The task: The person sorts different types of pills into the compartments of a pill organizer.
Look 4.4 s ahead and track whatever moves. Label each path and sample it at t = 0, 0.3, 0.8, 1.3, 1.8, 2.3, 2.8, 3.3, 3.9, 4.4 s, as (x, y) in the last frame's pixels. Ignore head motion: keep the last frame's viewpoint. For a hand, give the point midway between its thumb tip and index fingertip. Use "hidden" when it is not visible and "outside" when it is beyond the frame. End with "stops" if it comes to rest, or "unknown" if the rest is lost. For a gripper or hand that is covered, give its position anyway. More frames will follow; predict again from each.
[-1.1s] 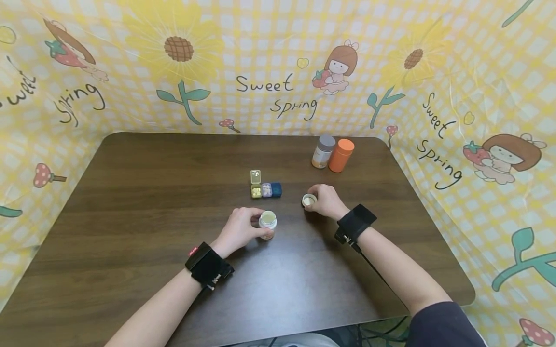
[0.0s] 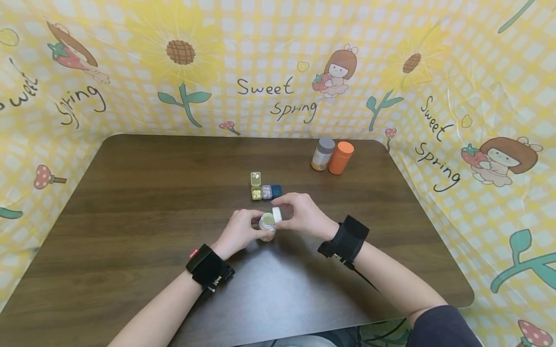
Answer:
right hand: (265, 214) (258, 215) (254, 219) (254, 219) (247, 211) (258, 220) (265, 225) (258, 216) stops

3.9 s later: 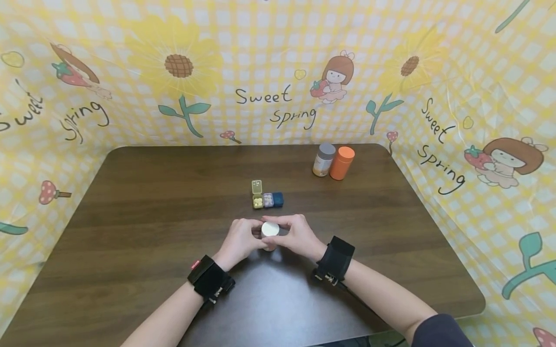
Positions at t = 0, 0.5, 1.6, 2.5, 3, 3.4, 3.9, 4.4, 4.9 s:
small white pill bottle: (270, 239) (271, 239) (328, 187) (357, 170) stops
white bottle cap: (270, 229) (272, 229) (332, 176) (361, 161) stops
left hand: (264, 237) (265, 236) (252, 220) (245, 212) (243, 211) (245, 208) (246, 202) (246, 197) (245, 197)
right hand: (255, 228) (256, 228) (317, 176) (348, 158) (349, 158) (334, 153) (272, 171) (251, 178) (247, 182)

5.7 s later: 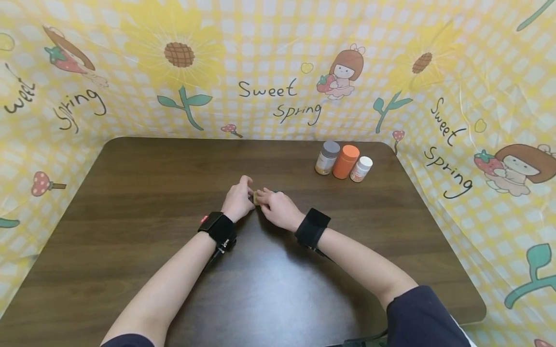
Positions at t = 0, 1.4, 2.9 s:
three-compartment pill organizer: (267, 199) (269, 198) (269, 186)
left hand: (244, 193) (250, 197) (250, 183)
right hand: (250, 200) (270, 196) (271, 184)

